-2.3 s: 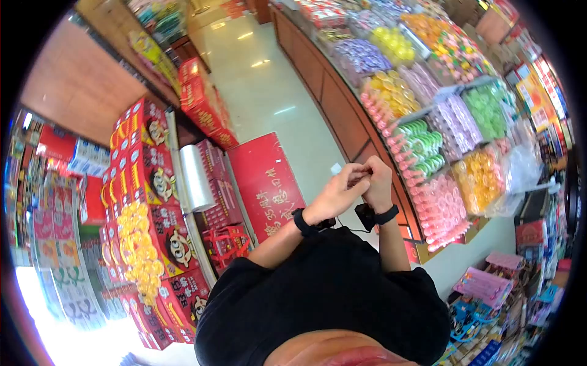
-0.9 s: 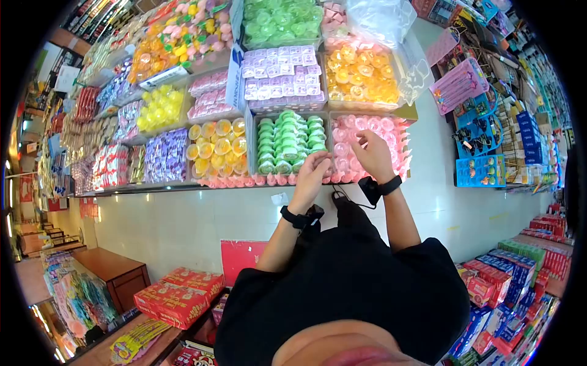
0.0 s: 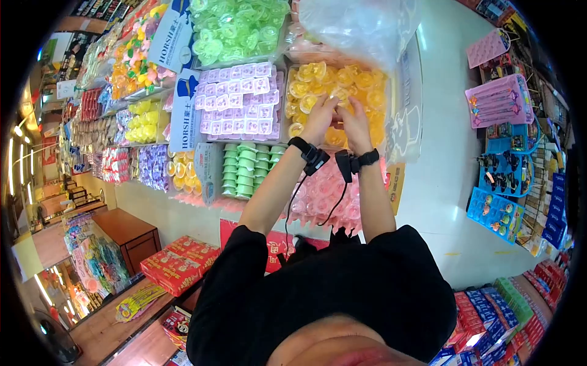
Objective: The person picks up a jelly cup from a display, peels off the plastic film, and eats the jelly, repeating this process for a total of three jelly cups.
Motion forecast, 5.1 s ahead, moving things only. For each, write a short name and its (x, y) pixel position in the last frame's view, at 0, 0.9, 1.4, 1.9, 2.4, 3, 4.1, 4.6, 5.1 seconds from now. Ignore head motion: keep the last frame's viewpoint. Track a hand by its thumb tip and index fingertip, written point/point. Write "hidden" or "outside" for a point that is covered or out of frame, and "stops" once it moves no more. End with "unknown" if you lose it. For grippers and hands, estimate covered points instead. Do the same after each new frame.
orange jelly cup: (340, 96) (264, 211) (206, 300) (203, 339) outside outside outside stops
left hand: (337, 97)/(332, 93) (245, 226)/(239, 219) (199, 315)/(192, 312) (207, 349)/(203, 351) outside outside outside outside outside
right hand: (338, 104)/(347, 96) (254, 217)/(257, 214) (190, 303)/(187, 295) (201, 345)/(198, 342) outside outside outside outside outside

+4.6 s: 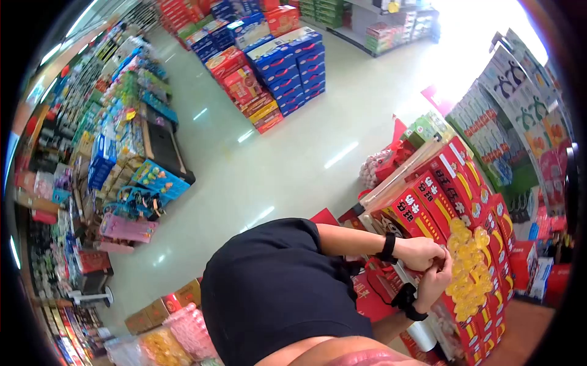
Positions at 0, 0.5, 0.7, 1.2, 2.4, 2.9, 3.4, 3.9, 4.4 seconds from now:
orange jelly cup: hidden hidden hidden hidden hidden (165, 352) (165, 355) (165, 357) outside
left hand: (430, 263)/(435, 261) (384, 344)/(386, 347) outside outside outside (170, 351)/(169, 349) (173, 346)/(172, 346) (167, 352)/(167, 353) outside
right hand: (440, 256)/(446, 246) (386, 348)/(400, 342) outside outside outside (169, 354)/(165, 345) (167, 349)/(166, 347) (165, 352)/(162, 349) (160, 365)/(157, 364)

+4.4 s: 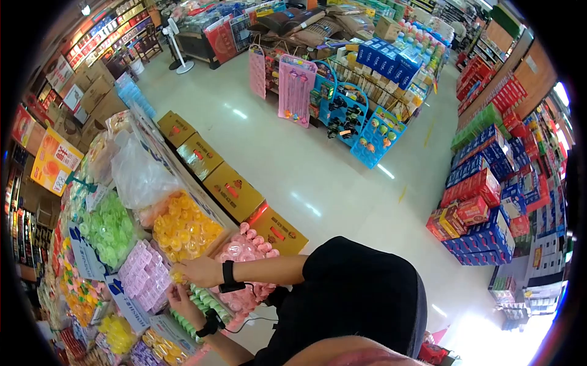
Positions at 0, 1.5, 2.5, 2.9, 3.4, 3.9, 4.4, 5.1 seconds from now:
orange jelly cup: (178, 274) outside outside outside outside outside outside hidden
left hand: (178, 283)/(175, 280) outside outside outside outside outside outside outside
right hand: (186, 279)/(179, 267) outside outside outside outside outside outside outside

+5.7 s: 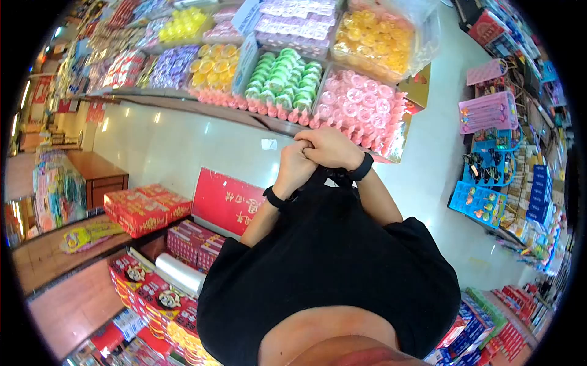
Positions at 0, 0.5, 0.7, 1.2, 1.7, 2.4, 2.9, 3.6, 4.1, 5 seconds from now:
orange jelly cup: hidden hidden hidden hidden (378, 60) (374, 82) (277, 220) (234, 332) (227, 365) outside
left hand: (318, 151)/(317, 146) (366, 96)/(359, 85) (381, 86)/(369, 73) (385, 75)/(378, 60) (376, 63)/(367, 49) (378, 84)/(368, 72) (283, 220)/(269, 214) (232, 329)/(226, 332) (227, 361)/(226, 365) outside
right hand: (307, 147)/(299, 138) (353, 82)/(364, 73) (370, 73)/(379, 64) (383, 64)/(388, 64) (374, 60)/(377, 59) (378, 81)/(379, 78) (281, 218)/(274, 207) (230, 333)/(223, 329) (223, 365)/(220, 364) outside

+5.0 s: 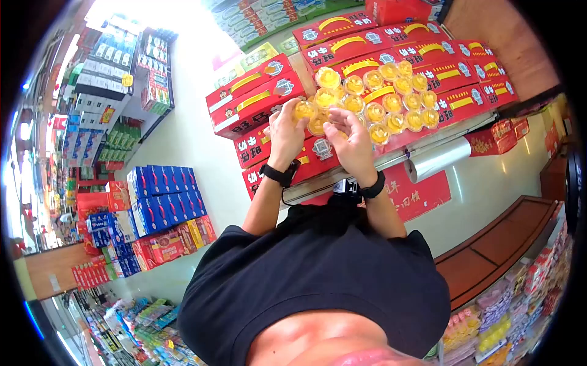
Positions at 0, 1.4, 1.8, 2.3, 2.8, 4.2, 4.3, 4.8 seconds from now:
orange jelly cup: hidden hidden hidden hidden outside (406, 358) (404, 348) (380, 291)
left hand: (307, 118)/(298, 98) (373, 341)/(373, 342) outside outside outside (407, 364)/(411, 359) (405, 352)/(408, 347) (381, 300)/(378, 291)
right hand: (327, 123)/(331, 108) (372, 358)/(380, 353) outside outside outside outside/(413, 365) (399, 361)/(412, 356) (372, 308)/(387, 298)

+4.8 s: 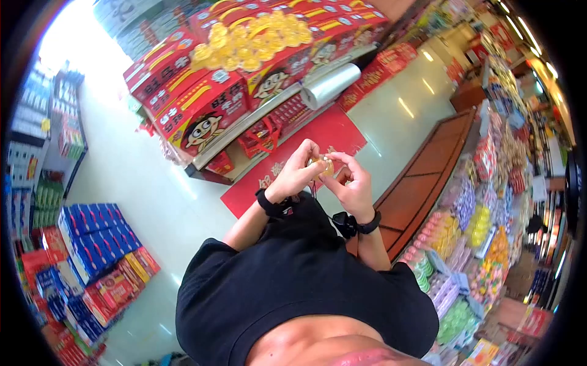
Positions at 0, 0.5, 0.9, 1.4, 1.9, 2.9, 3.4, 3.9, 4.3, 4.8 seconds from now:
orange jelly cup: (322, 166) (256, 88) (224, 55) (222, 54) (222, 54) hidden hidden hidden hidden hidden
orange jelly cup: hidden hidden hidden hidden hidden hidden hidden (387, 346) (396, 348) (417, 325)
left hand: (326, 161)/(318, 157) (249, 87)/(239, 85) (224, 63)/(216, 60) (227, 63)/(220, 57) (309, 127)/(316, 113) (396, 310)/(401, 301) (395, 347)/(397, 341) (387, 355)/(383, 345) (396, 355)/(397, 345) (417, 331)/(420, 321)
right hand: (322, 175)/(330, 156) (252, 89)/(256, 73) (221, 51)/(225, 40) (227, 55)/(236, 41) (304, 127)/(308, 126) (400, 301)/(397, 302) (398, 340)/(396, 350) (388, 342)/(387, 341) (398, 348)/(395, 350) (420, 324)/(417, 326)

